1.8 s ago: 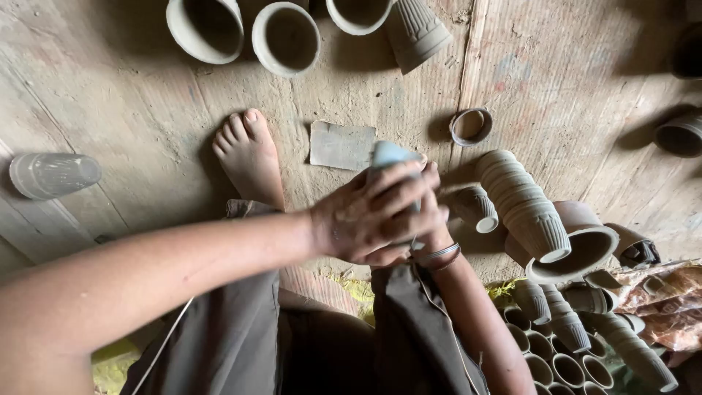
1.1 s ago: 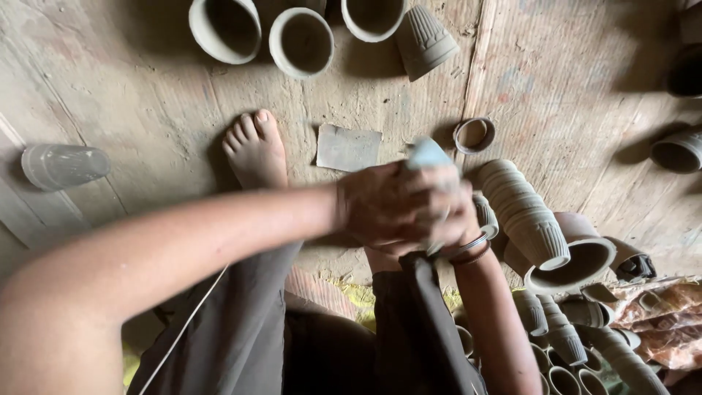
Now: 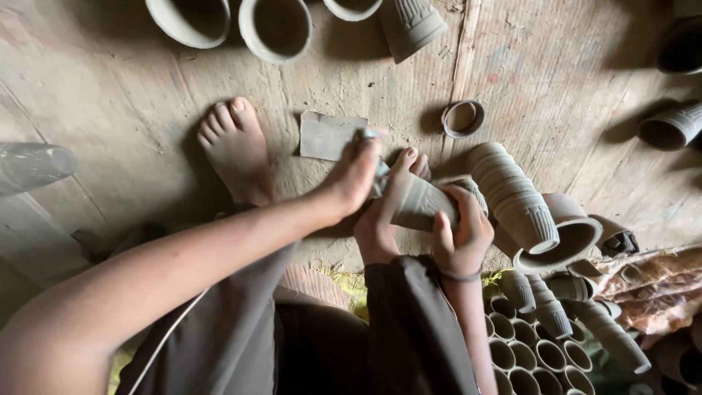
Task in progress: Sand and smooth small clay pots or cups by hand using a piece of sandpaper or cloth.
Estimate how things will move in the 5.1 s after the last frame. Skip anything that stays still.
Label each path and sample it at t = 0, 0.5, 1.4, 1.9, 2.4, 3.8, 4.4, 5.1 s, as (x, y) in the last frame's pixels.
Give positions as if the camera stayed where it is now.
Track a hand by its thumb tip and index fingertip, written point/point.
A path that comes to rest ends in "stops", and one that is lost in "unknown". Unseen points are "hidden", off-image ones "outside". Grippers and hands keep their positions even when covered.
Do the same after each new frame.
blue-grey sandpaper piece: (375, 162) (361, 171) (365, 203) (397, 191) (381, 202) (358, 197) (345, 215) (339, 212)
ribbed clay cup: (420, 204) (482, 230) (480, 236) (480, 236) (480, 236) (480, 236) hidden hidden
ribbed clay cup: (275, 26) (275, 26) (430, 189) (406, 183) (396, 204) (399, 218) (486, 256) (485, 241)
left hand: (375, 135)/(385, 154) (366, 152)/(371, 139) (389, 190)/(416, 172) (401, 203)/(423, 155) (385, 225)/(403, 189) (369, 165)/(386, 181) (353, 188)/(364, 188) (349, 195)/(359, 191)
right hand: (436, 207)/(447, 189) (476, 228)/(514, 226) (464, 182)/(421, 168) (399, 185)/(389, 170) (408, 183)/(389, 176) (396, 212)/(415, 200) (476, 247)/(513, 253) (385, 107)/(397, 84)

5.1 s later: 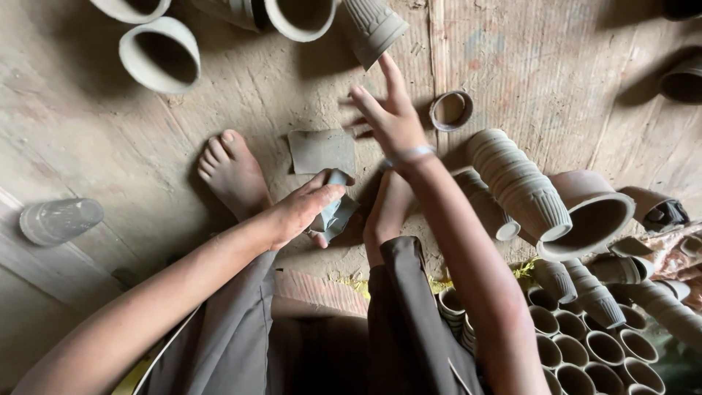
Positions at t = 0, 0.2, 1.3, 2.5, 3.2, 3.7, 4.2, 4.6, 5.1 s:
blue-grey sandpaper piece: (333, 208) (326, 209) (370, 187) (384, 174) (342, 204) (289, 68) (365, 182) (347, 180) (194, 189)
ribbed clay cup: (372, 29) (355, 26) (379, 200) (403, 176) (521, 237) (528, 220) stops
ribbed clay cup: (301, 14) (301, 14) (301, 14) (301, 14) (301, 14) (336, 64) (375, 119) (376, 197) (509, 276)
left hand: (339, 190)/(352, 184) (327, 186)/(341, 181) (376, 214)/(388, 188) (408, 180)/(404, 174) (336, 167)/(356, 168) (298, 92)/(291, 64) (355, 173)/(361, 149) (350, 166)/(391, 132) (135, 183)/(179, 117)
right hand: (361, 95)/(371, 69) (367, 64)/(361, 68) (390, 168)/(372, 161) (435, 157)/(415, 151) (522, 238)/(550, 242) (428, 167)/(427, 169) (440, 158)/(409, 143) (422, 179)/(394, 161) (560, 269)/(529, 231)

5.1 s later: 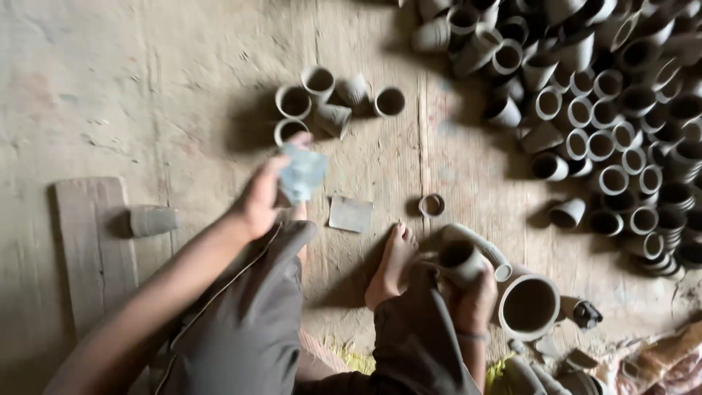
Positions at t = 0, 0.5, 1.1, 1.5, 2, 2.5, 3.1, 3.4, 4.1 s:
blue-grey sandpaper piece: (301, 172) (46, 165) (211, 110) (367, 234) (370, 257) (376, 250) (401, 246) (388, 255) (384, 274)
ribbed clay cup: (461, 262) (547, 384) (564, 307) (385, 256) (379, 261) (384, 260) (404, 265) (393, 272) (397, 277)
left hand: (284, 156)/(305, 138) outside (142, 100)/(199, 43) (356, 221)/(371, 199) (371, 252)/(391, 236) (381, 264)/(387, 231) (384, 262)/(397, 249) (388, 271)/(390, 242) (380, 284)/(384, 233)
right hand: (488, 265)/(468, 251) (581, 384)/(561, 350) (613, 315)/(571, 286) (408, 247)/(390, 247) (394, 249)/(371, 259) (398, 246)/(374, 254) (410, 251)/(384, 252) (398, 253)/(375, 262) (403, 255)/(380, 266)

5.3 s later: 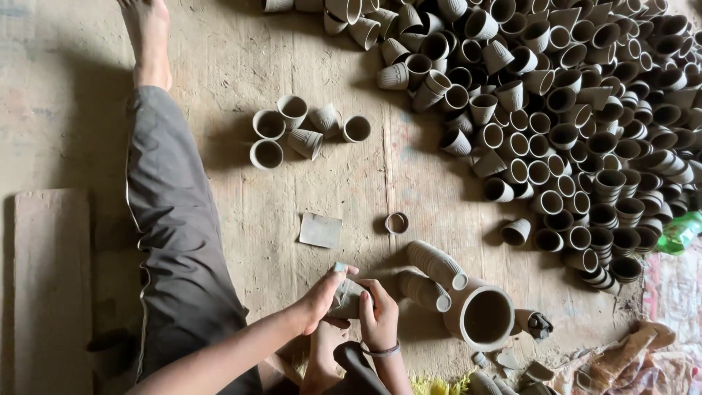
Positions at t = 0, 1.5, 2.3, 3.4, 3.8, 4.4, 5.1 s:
blue-grey sandpaper piece: (339, 287) (360, 304) (367, 311) (335, 310) (334, 309) (327, 293) (318, 268)
ribbed clay cup: (349, 298) (359, 324) (366, 331) (446, 301) hidden hidden hidden
short stack of clay cups: (423, 291) (423, 291) (423, 291) (423, 291) (425, 307) (393, 321) (377, 309)
left hand: (342, 272)/(355, 274) (367, 325)/(382, 303) (371, 295)/(375, 279) (327, 282)/(343, 287) (326, 281)/(341, 285) (329, 280)/(334, 271) (329, 266)/(327, 247)
right hand: (365, 292)/(359, 284) (373, 307)/(356, 302) (386, 293)/(368, 296) (443, 297)/(465, 307) (433, 310)/(451, 314) (389, 314)/(431, 303) (369, 308)/(423, 301)

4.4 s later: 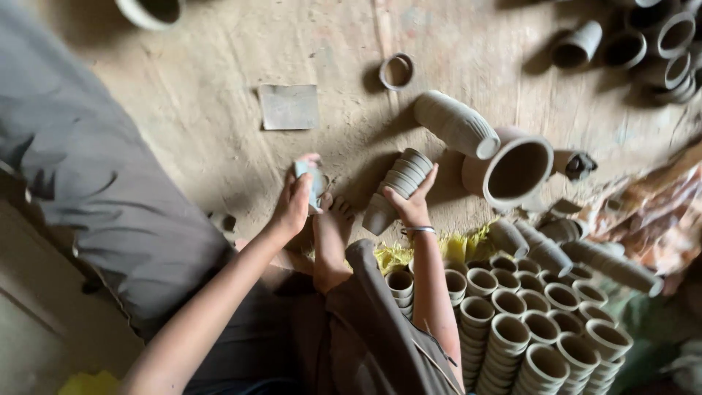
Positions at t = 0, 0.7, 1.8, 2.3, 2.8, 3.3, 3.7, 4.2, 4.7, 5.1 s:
blue-grey sandpaper piece: (311, 183) (294, 159) (279, 141) stops
short stack of clay cups: (397, 191) (381, 189) (432, 325) (401, 315) (415, 307) (414, 307) (414, 307) (414, 307) (414, 307) hidden
few nested clay cups: (475, 136) (475, 136) hidden hidden hidden hidden (437, 137) (437, 140) (434, 257) (413, 278)
left hand: (305, 173)/(312, 159) (297, 160)/(290, 134) (313, 159)/(311, 146) (323, 169)/(322, 157) (317, 170)/(318, 160) (280, 168)/(283, 156) (287, 167)/(288, 154) (289, 173)/(290, 157) (287, 171)/(289, 155) (305, 169)/(305, 153)
right hand: (389, 190)/(438, 167) (363, 192)/(427, 171) (408, 322)/(458, 328) (389, 331)/(415, 316) (393, 303)/(431, 291) unknown

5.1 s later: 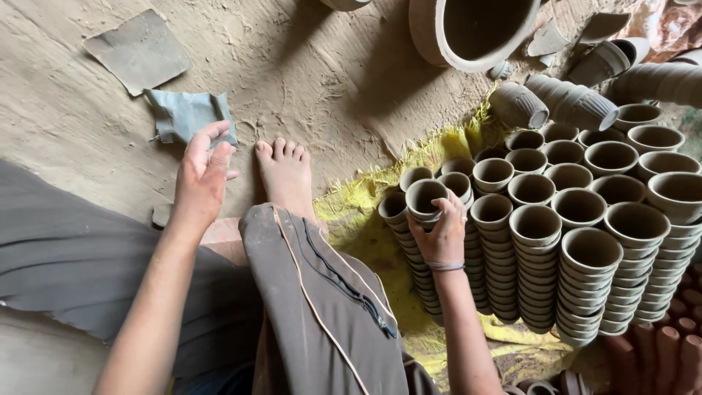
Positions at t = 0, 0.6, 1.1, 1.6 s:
few nested clay cups: (427, 203) (424, 210) (424, 211) (418, 220)
ribbed clay cup: hidden hidden (423, 206) (486, 164)
right hand: (398, 212)/(405, 194) (409, 219)/(435, 201) (412, 222)/(441, 199) (487, 207)/(552, 78)

